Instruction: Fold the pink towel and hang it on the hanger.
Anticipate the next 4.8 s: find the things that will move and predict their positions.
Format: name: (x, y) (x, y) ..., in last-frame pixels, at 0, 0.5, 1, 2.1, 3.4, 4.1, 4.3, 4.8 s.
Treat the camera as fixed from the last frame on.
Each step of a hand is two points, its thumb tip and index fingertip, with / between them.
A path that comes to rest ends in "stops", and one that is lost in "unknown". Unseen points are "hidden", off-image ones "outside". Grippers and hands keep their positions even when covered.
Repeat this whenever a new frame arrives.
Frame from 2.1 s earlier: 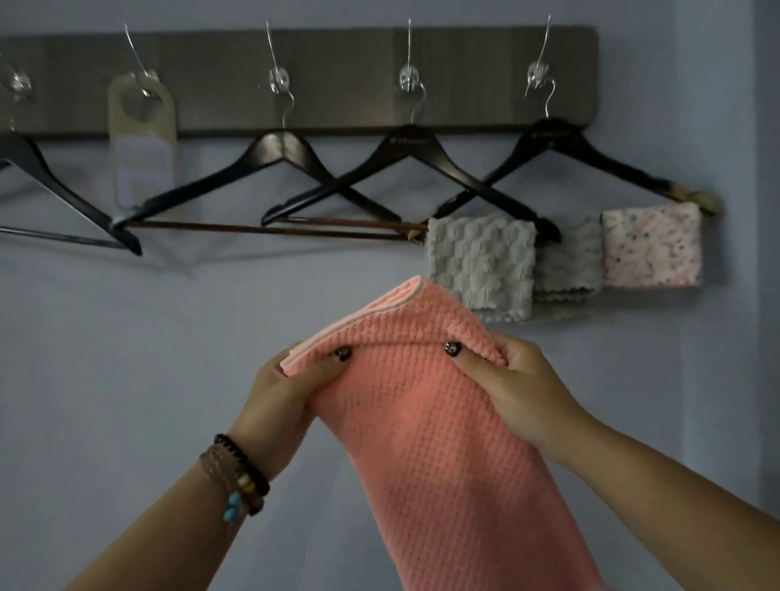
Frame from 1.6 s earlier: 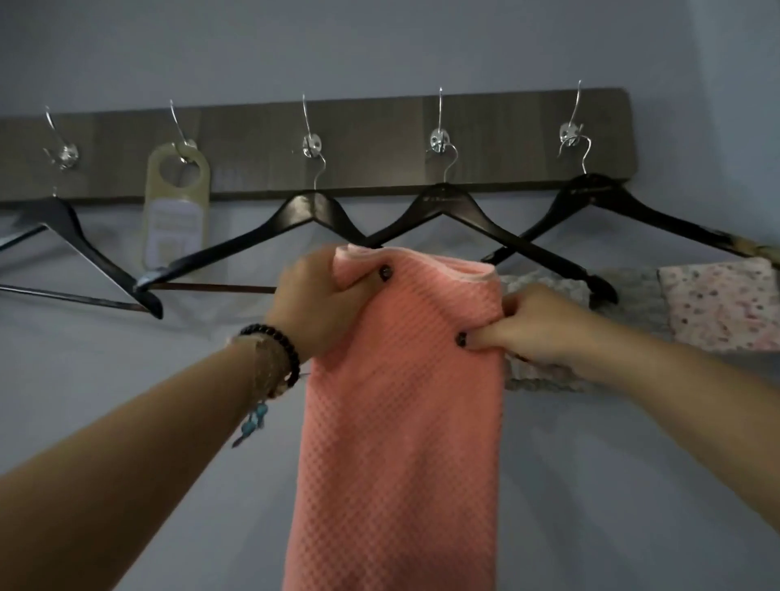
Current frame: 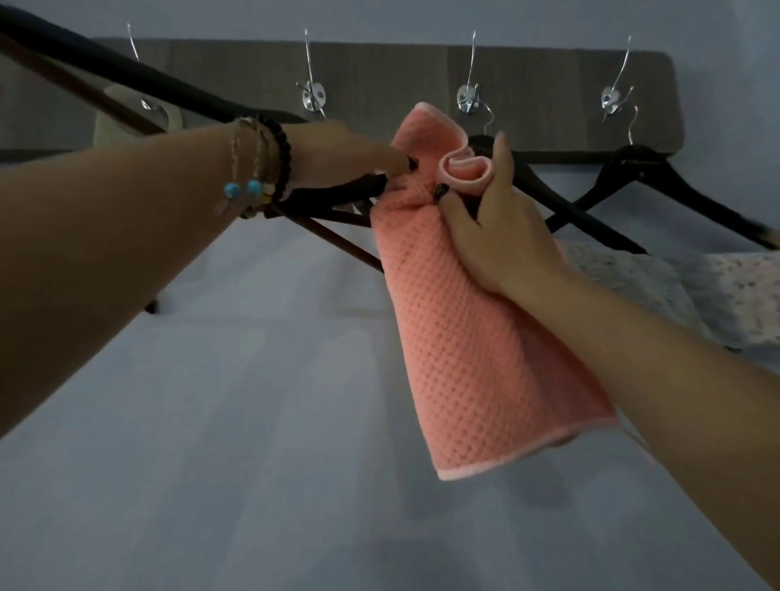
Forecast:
pink towel: (469, 329) (493, 321) (484, 333) (477, 344) (405, 310) (413, 326) (411, 322) (453, 317)
black wooden hanger with logo: hidden (494, 157) (493, 163) (472, 179) (472, 179) (479, 181) (479, 177) (521, 171)
gray textured towel: (628, 286) (628, 286) (628, 286) (628, 286) (628, 286) (581, 320) (585, 317) (642, 310)
black wooden hanger: hidden (277, 136) (301, 157) (317, 180) stops
right hand: (443, 194)/(504, 125) (416, 200)/(445, 217) (403, 214)/(437, 271) (419, 252)/(422, 251) (470, 293)/(459, 310) (567, 240)/(585, 217) (582, 218)/(577, 216) (618, 213)/(610, 203)

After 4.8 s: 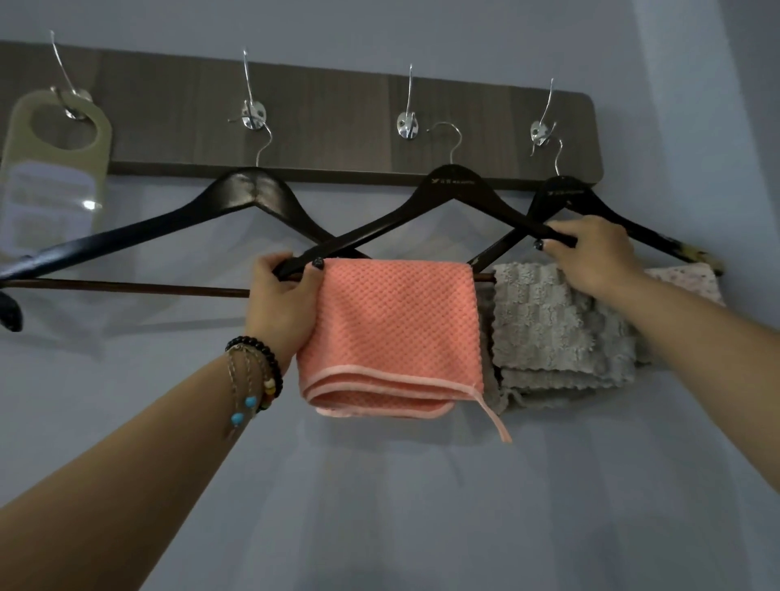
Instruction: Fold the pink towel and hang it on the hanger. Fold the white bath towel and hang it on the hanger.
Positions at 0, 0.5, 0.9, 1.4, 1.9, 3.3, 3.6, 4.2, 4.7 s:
pink towel: (392, 335) (504, 316) (533, 319) (518, 347) (525, 342) (535, 337) (535, 337) hidden hidden
black wooden hanger with logo: (452, 195) (554, 176) (575, 189) (560, 202) (557, 205) (557, 205) (557, 205) hidden hidden
gray textured towel: (558, 329) (666, 305) (689, 310) (679, 325) (715, 319) (715, 319) hidden hidden hidden
left hand: (314, 261)/(293, 254) (436, 246)/(402, 235) (471, 252)/(436, 235) (465, 289)/(418, 264) (523, 355)/(433, 330) (443, 501)/(405, 468) outside unknown
right hand: (543, 237)/(537, 227) (646, 224)/(644, 209) (657, 238)/(658, 226) (646, 246)/(639, 233) (583, 343)/(580, 297) (582, 483)/(583, 466) outside unknown

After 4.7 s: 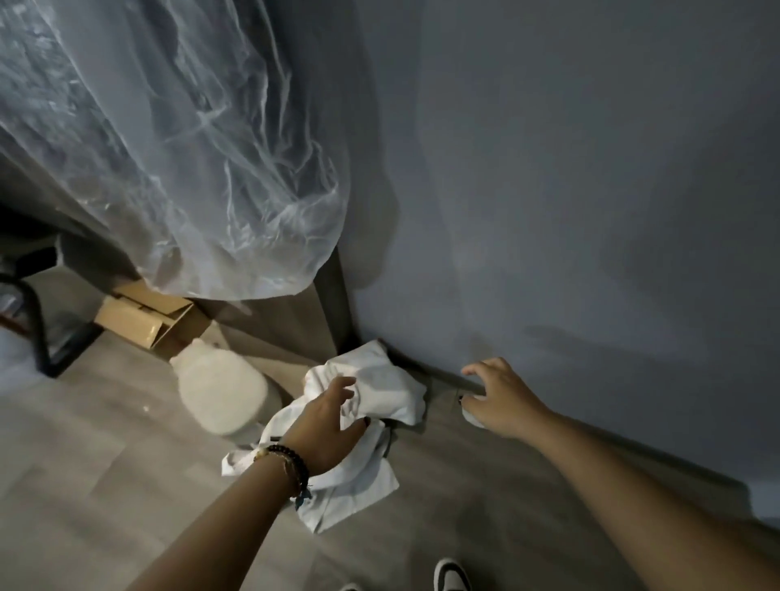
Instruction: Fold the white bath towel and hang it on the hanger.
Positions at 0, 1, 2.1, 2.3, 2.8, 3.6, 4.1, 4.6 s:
white bath towel: (366, 402) (366, 402) (366, 402) (366, 402) (342, 414) (320, 453) (462, 446) outside
left hand: (368, 418)/(354, 379) (297, 444)/(291, 421) (319, 445)/(314, 430) (343, 473)/(321, 449) (317, 455)/(317, 463) (268, 348)/(274, 378) outside/(693, 174) unknown
right hand: (461, 395)/(461, 369) (335, 436)/(343, 420) (360, 438)/(364, 425) (363, 470)/(368, 459) (362, 498)/(369, 487) (233, 475)/(305, 382) unknown

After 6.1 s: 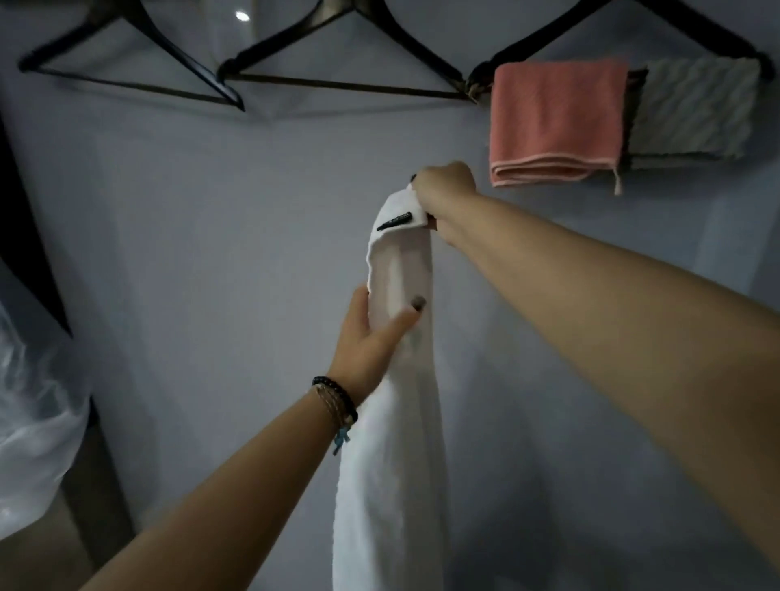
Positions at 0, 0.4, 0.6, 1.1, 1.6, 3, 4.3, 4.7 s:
white bath towel: (392, 420) (337, 399) (298, 424) (221, 497) outside outside outside outside
left hand: (412, 302)/(398, 283) (289, 330)/(297, 339) (240, 277)/(244, 293) (170, 435)/(160, 413) (132, 478)/(145, 484) outside outside outside
right hand: (417, 184)/(412, 183) (367, 160)/(363, 176) (288, 196)/(319, 209) (320, 298)/(323, 307) (252, 467)/(266, 469) outside outside outside

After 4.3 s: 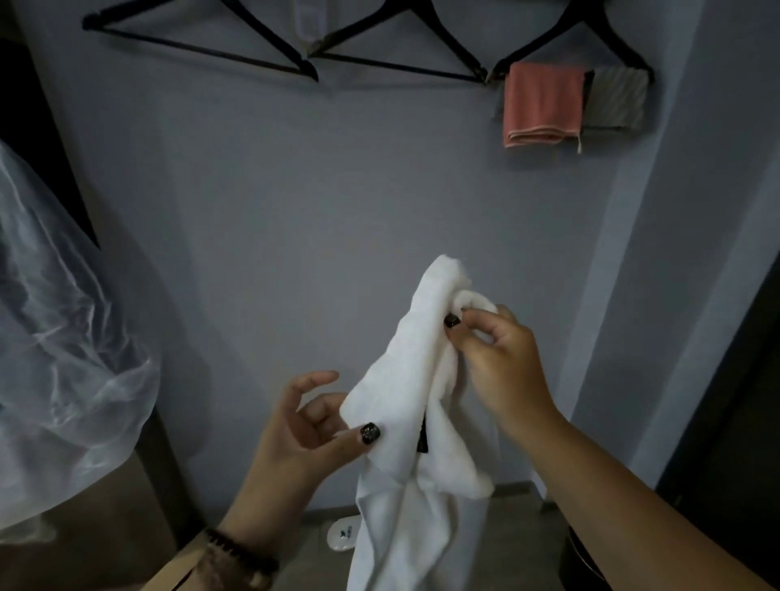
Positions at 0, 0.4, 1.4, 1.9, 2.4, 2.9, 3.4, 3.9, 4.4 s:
white bath towel: (417, 433) (415, 430) (463, 475) (487, 490) (501, 543) (474, 559) (489, 574) (479, 570) (475, 573)
left hand: (370, 438)/(341, 377) (306, 368)/(313, 337) (391, 413)/(407, 429) (469, 456)/(479, 467) (433, 463)/(447, 456) (451, 486)/(436, 451) (437, 482)/(458, 461) (435, 469)/(435, 458) (434, 471)/(430, 448)
right hand: (451, 326)/(443, 337) (456, 323)/(453, 328) (488, 322)/(490, 275) (512, 351)/(504, 324) (525, 461)/(518, 433) (476, 450)/(441, 442) (452, 461)/(460, 464) (462, 467)/(466, 469) (457, 451)/(461, 444)

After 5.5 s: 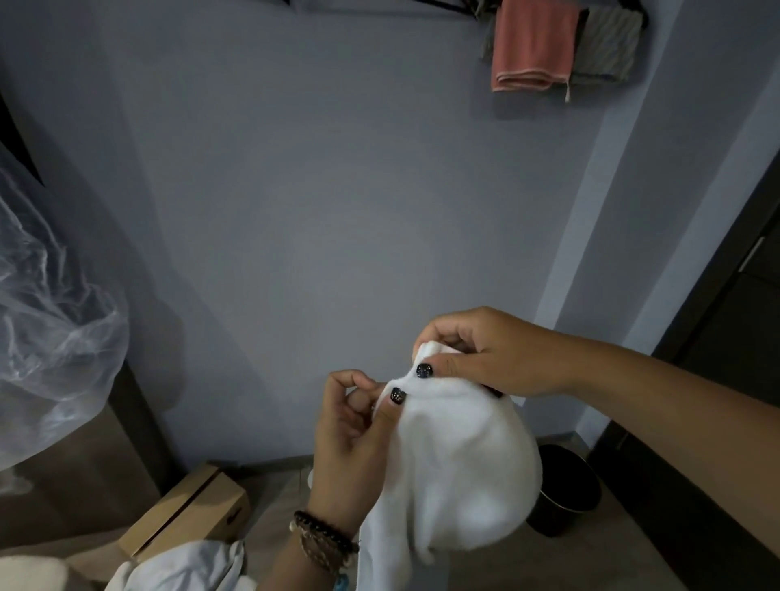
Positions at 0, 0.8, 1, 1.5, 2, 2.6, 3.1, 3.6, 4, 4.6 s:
white bath towel: (445, 469) (426, 392) (426, 341) (460, 292) (415, 431) (407, 422) (444, 324) (495, 302) (474, 434) (386, 463)
left hand: (394, 393)/(374, 389) (398, 323)/(390, 331) (400, 336)/(430, 356) (389, 360)/(393, 400) (353, 312)/(334, 348) (380, 337)/(361, 357) (377, 385)/(370, 422) (400, 383)/(405, 414) (397, 319)/(366, 354) (360, 383)/(332, 411)
right hand: (417, 359)/(414, 359) (362, 202)/(375, 190) (382, 126)/(396, 112) (484, 42)/(486, 52) (420, 292)/(411, 285) (393, 328)/(424, 325) (449, 198)/(480, 203) (545, 165)/(550, 165) (501, 347)/(489, 295) (382, 363)/(423, 375)

